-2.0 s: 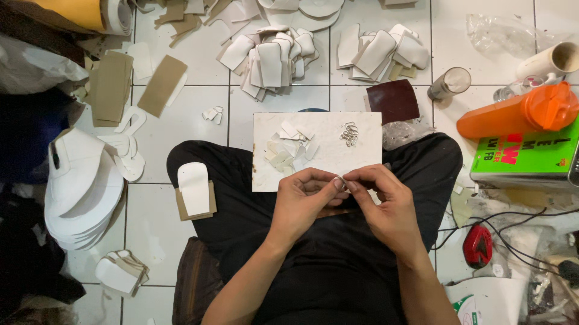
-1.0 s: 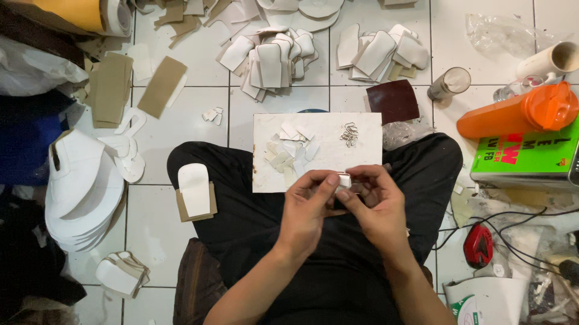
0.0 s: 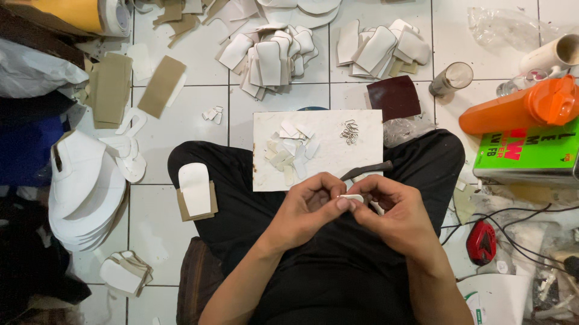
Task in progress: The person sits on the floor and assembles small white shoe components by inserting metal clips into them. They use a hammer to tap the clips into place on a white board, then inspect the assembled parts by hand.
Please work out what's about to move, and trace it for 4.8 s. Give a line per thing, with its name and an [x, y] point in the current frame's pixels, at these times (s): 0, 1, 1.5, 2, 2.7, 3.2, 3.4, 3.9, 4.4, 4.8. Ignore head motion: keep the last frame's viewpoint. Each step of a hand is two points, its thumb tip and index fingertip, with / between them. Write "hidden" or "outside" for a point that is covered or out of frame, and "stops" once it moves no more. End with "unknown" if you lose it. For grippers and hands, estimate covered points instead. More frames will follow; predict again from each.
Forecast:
small white folded tab with metal clip: [352, 198] [351, 196] [351, 196] [351, 195] [352, 192] [348, 187] [351, 185] [352, 182] [353, 190] [334, 159]
left hand: [348, 201]/[341, 200] [346, 198]/[346, 192] [346, 199]/[346, 196] [345, 196]/[346, 194] [343, 195]/[343, 192] [345, 192]/[344, 192] [348, 193]/[347, 192] [339, 185]/[344, 185] [348, 191]/[348, 194] [329, 158]/[327, 157]
right hand: [348, 204]/[348, 193] [353, 197]/[353, 193] [354, 197]/[357, 194] [354, 197]/[357, 194] [354, 196]/[362, 177] [351, 194]/[365, 171] [358, 187]/[367, 176] [356, 186]/[373, 174] [356, 204]/[354, 201] [363, 201]/[375, 184]

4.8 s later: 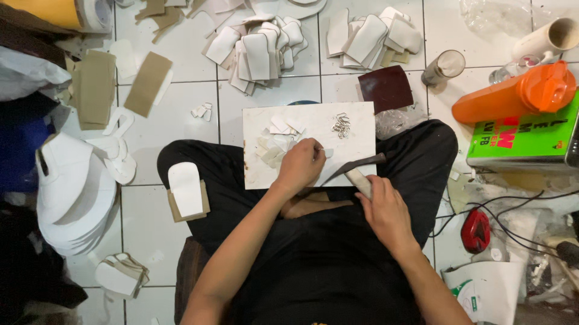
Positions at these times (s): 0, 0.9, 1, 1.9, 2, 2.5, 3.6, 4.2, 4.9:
small white folded tab with metal clip: [327, 153] [343, 155] [343, 155] [342, 156] [340, 157] [341, 157] [340, 158] [338, 163] [325, 204]
hammer with pale handle: [360, 181] [365, 171] [364, 170] [363, 176] [363, 175] [363, 167] [369, 173] [382, 172] [353, 171]
left hand: [321, 153]/[319, 152] [338, 156]/[327, 152] [338, 155]/[327, 153] [336, 158]/[327, 155] [335, 159]/[326, 155] [335, 158]/[326, 155] [336, 159]/[326, 156] [332, 163]/[334, 159] [324, 204]/[329, 211]
right hand: [357, 196]/[368, 178] [360, 169]/[356, 165] [362, 168]/[359, 169] [361, 177]/[361, 180] [361, 175]/[360, 179] [361, 168]/[358, 168] [365, 176]/[362, 189] [379, 174]/[382, 169] [329, 202]/[330, 194]

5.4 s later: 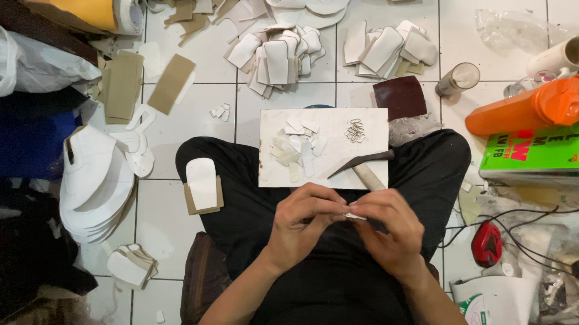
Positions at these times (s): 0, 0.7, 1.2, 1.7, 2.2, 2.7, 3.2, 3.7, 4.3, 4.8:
small white folded tab with metal clip: [355, 216] [343, 197] [251, 137] [215, 114] stops
small white strip: hidden hidden hidden hidden hidden [294, 122] [325, 165] [353, 185] [356, 188] [362, 194]
small metal clip: hidden hidden hidden hidden hidden [366, 142] [364, 164] [366, 183] [363, 188] [366, 194]
left hand: [342, 210]/[347, 209] [341, 209]/[341, 191] [230, 117]/[226, 113] [211, 114]/[206, 110] [289, 126]/[298, 121] [291, 132]/[293, 118] [328, 169]/[332, 165] [359, 194]/[353, 183] [358, 191]/[354, 186] [363, 200]/[360, 191]
right hand: [354, 214]/[352, 211] [343, 203]/[352, 184] [351, 190]/[352, 180] [366, 180]/[367, 173] [358, 143]/[365, 137] [363, 146]/[367, 141] [362, 167]/[365, 153] [367, 192]/[374, 179] [364, 193]/[371, 182] [360, 204]/[365, 190]

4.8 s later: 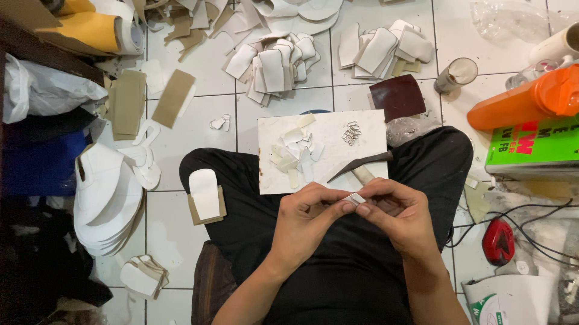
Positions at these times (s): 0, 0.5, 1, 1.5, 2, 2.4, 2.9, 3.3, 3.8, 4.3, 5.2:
small white strip: [355, 199] [345, 196] [352, 196] [352, 197] [353, 202] [352, 202] [351, 205] [346, 212] [356, 197] [360, 204] [363, 209]
small metal clip: [358, 198] [361, 192] [359, 194] [356, 196] [353, 196] [358, 201] [358, 204] [358, 207] [360, 198] [353, 208] [352, 210]
left hand: [354, 204]/[351, 196] [353, 200]/[350, 193] [354, 201]/[352, 193] [351, 200]/[350, 193] [349, 203]/[349, 203] [353, 207]/[351, 201] [361, 212]/[362, 195] [359, 219]/[356, 205] [354, 200]/[342, 192] [348, 211]/[352, 206] [350, 209]/[347, 209]
right hand: [354, 208]/[358, 194] [371, 194]/[371, 189] [361, 199]/[367, 187] [360, 199]/[361, 191] [358, 208]/[362, 203] [361, 210]/[370, 206] [354, 207]/[360, 198] [360, 209]/[362, 203] [368, 205]/[368, 200] [360, 214]/[364, 208] [360, 213]/[379, 216]

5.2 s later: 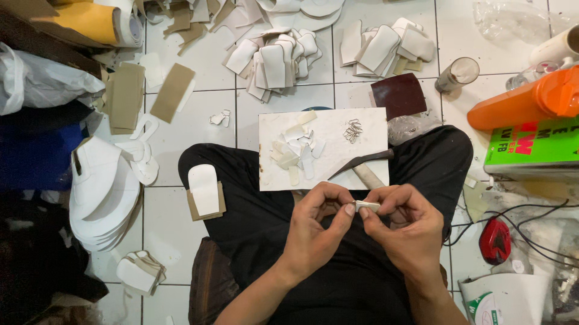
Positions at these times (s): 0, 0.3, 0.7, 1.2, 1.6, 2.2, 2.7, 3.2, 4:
small white strip: [366, 206] [365, 211] [363, 200] [357, 194] [351, 194] [340, 201] [340, 205] [344, 197] [354, 217]
small metal clip: [355, 207] [353, 214] [353, 202] [346, 191] [342, 193] [332, 199] [331, 202] [338, 197] [344, 212]
left hand: [353, 206]/[350, 206] [351, 212]/[350, 213] [351, 206]/[354, 201] [346, 194]/[349, 196] [345, 201]/[347, 197] [334, 201]/[332, 203] [338, 209]/[336, 207] [338, 203]/[337, 199] [344, 218]/[349, 211]
right hand: [362, 210]/[382, 213] [362, 215]/[384, 198] [361, 206]/[380, 196] [357, 202]/[375, 178] [350, 203]/[360, 193] [341, 204]/[340, 200] [338, 207]/[338, 199] [344, 197]/[345, 195] [348, 233]/[359, 205]

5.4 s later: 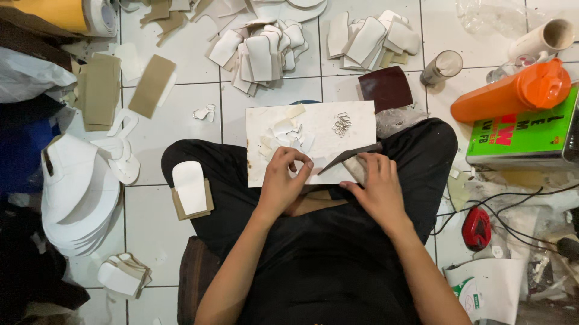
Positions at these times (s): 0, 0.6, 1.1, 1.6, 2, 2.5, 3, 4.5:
small white strip: [314, 170] [341, 159] [337, 156] [337, 155] [338, 156] [340, 156] [340, 156] [337, 197]
left hand: [310, 165]/[308, 164] [334, 156]/[331, 160] [330, 152]/[325, 157] [330, 153]/[324, 157] [331, 155]/[324, 159] [330, 155]/[323, 159] [331, 155]/[323, 159] [322, 207]/[315, 178]
right hand: [342, 184]/[360, 154] [366, 169]/[358, 179] [357, 171]/[356, 177] [351, 168]/[349, 182] [357, 174]/[354, 184] [358, 164]/[351, 180] [353, 165]/[348, 177] [342, 196]/[341, 193]

